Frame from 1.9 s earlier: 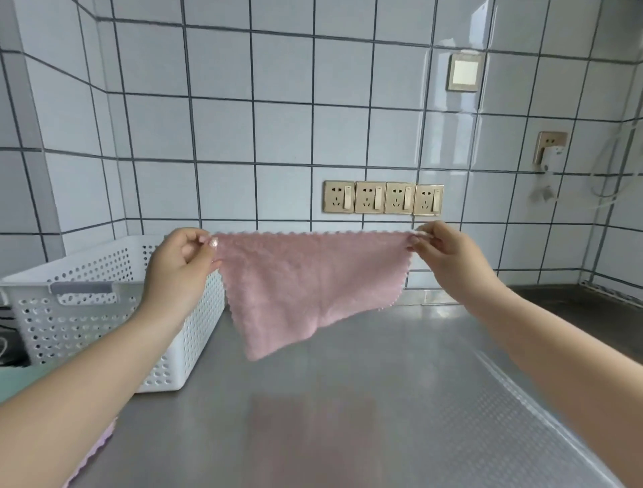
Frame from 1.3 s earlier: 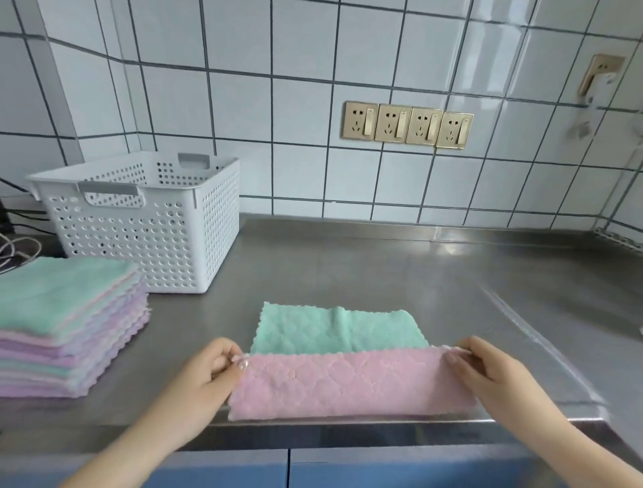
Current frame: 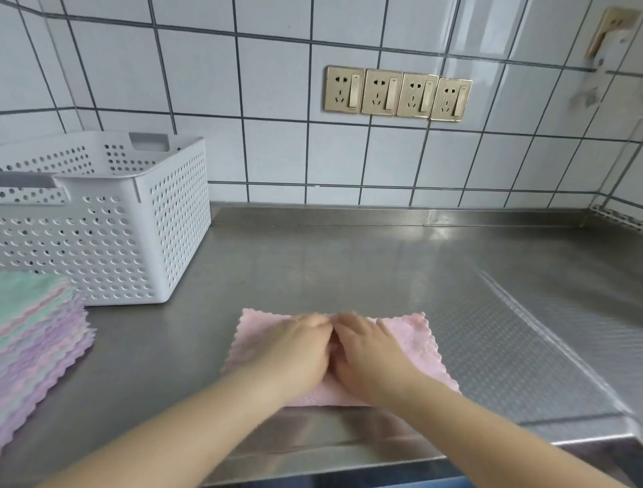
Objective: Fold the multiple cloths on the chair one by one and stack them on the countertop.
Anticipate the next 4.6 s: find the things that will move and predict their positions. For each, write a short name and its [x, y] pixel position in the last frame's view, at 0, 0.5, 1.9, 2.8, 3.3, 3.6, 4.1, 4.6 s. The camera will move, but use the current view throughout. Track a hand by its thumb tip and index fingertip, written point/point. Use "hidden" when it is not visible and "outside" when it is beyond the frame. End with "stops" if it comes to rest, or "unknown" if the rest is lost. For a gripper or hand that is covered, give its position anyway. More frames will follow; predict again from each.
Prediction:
pink cloth with green underside: [334, 380] [334, 364] [317, 422] [312, 339] [311, 332] stops
left hand: [330, 332]/[341, 315] [295, 346]/[276, 309] [232, 471]/[276, 414] [268, 330]/[261, 303] [268, 318]/[250, 279] [268, 311]/[265, 276] [308, 329]/[298, 296] [268, 339]/[262, 306]
right hand: [336, 345]/[326, 328] [388, 360]/[391, 317] [389, 434]/[353, 381] [351, 319]/[363, 344] [357, 310]/[355, 323] [358, 301]/[362, 307] [316, 321]/[312, 303] [344, 331]/[343, 307]

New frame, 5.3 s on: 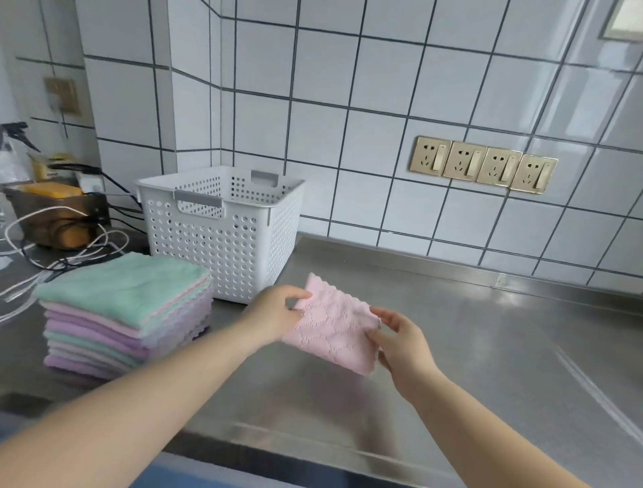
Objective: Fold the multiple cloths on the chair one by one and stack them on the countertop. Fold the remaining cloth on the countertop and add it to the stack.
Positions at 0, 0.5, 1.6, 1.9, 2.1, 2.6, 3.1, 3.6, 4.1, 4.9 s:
pink cloth with green underside: [333, 325] [173, 246] [125, 276] [115, 295] [133, 304] [130, 287] [140, 291] [162, 280] [323, 293] [446, 221]
stack of folded pastel cloths: [126, 315] [126, 315] [126, 315] [126, 315] [126, 315] [126, 315] [127, 341] [153, 334] [313, 346] [440, 259]
left hand: [300, 308]/[312, 291] [139, 226]/[154, 208] [88, 260]/[112, 251] [132, 259]/[145, 266] [138, 284]/[152, 259] [137, 262]/[147, 259] [120, 275]/[125, 301] [141, 263]/[157, 289] [304, 284]/[314, 295] [432, 207]/[432, 225]
right hand: [371, 332]/[365, 311] [219, 249]/[208, 237] [170, 267]/[158, 266] [120, 269]/[127, 254] [127, 298]/[146, 269] [140, 257]/[181, 243] [137, 291]/[182, 321] [171, 283]/[206, 296] [345, 291]/[330, 307] [469, 216]/[446, 236]

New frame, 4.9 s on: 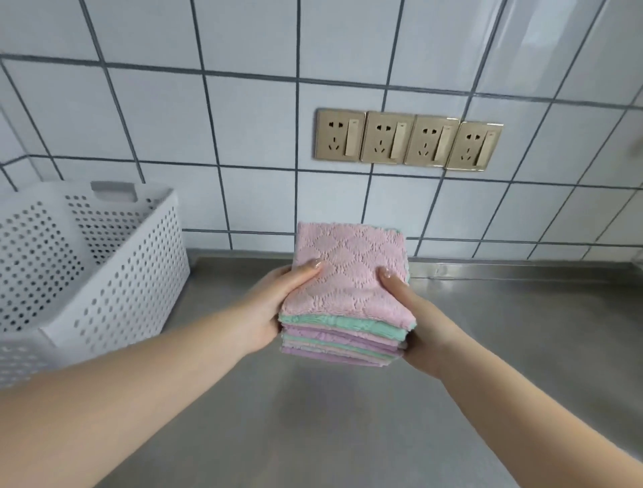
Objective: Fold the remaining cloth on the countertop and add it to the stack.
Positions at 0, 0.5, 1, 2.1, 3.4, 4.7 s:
pink cloth with green underside: [349, 274] [221, 163] [32, 140] [110, 246] [102, 252] [86, 258]
stack of folded pastel cloths: [344, 330] [132, 175] outside [56, 263] [62, 281] [63, 282]
left hand: [323, 265]/[333, 273] [174, 143]/[198, 164] outside [82, 228]/[83, 220] [86, 249]/[106, 239] [99, 313]/[116, 304]
right hand: [376, 272]/[353, 285] [240, 138]/[228, 180] [26, 128]/[47, 154] [119, 253]/[122, 263] [105, 257]/[128, 241] [98, 248]/[129, 270]

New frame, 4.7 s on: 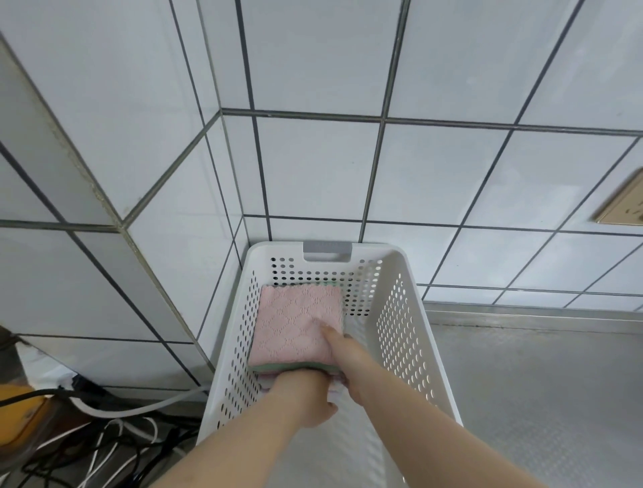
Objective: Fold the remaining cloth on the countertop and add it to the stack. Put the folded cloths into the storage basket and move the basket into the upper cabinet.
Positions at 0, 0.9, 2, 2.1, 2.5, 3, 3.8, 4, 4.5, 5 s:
left hand: [336, 400]/[332, 376] [306, 404]/[312, 376] outside outside unknown
right hand: [319, 320]/[331, 332] [432, 356]/[423, 342] outside outside unknown

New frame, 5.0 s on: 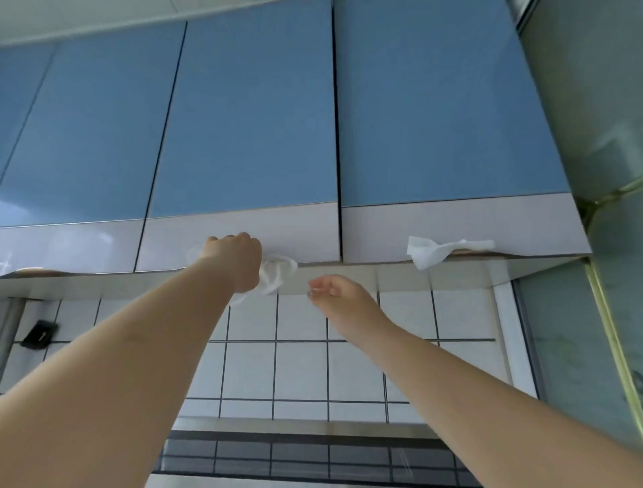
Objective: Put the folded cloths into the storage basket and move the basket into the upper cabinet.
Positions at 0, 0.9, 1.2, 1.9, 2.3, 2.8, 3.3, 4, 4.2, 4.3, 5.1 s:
blue cabinet door: [251, 141] [156, 67] [9, 58] outside outside outside stops
left hand: [247, 257]/[251, 247] [138, 233]/[116, 231] [19, 220]/[14, 225] outside outside unknown
right hand: [309, 288]/[306, 281] [88, 273]/[133, 208] outside outside outside unknown

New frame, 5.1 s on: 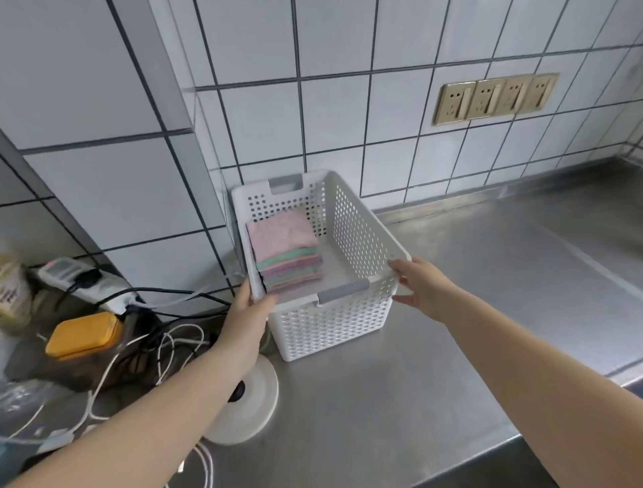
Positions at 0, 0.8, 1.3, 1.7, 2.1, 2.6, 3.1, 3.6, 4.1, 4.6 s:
pink cloth with green underside: [281, 234] [300, 268] hidden hidden hidden hidden hidden hidden hidden hidden
stack of folded pastel cloths: [287, 262] [303, 310] hidden hidden hidden hidden hidden hidden hidden hidden
white perforated storage basket: [318, 267] [376, 300] outside hidden hidden hidden hidden hidden hidden hidden
left hand: [279, 297]/[280, 273] [285, 338]/[295, 298] outside unknown
right hand: [387, 264]/[385, 261] [471, 363]/[463, 307] unknown

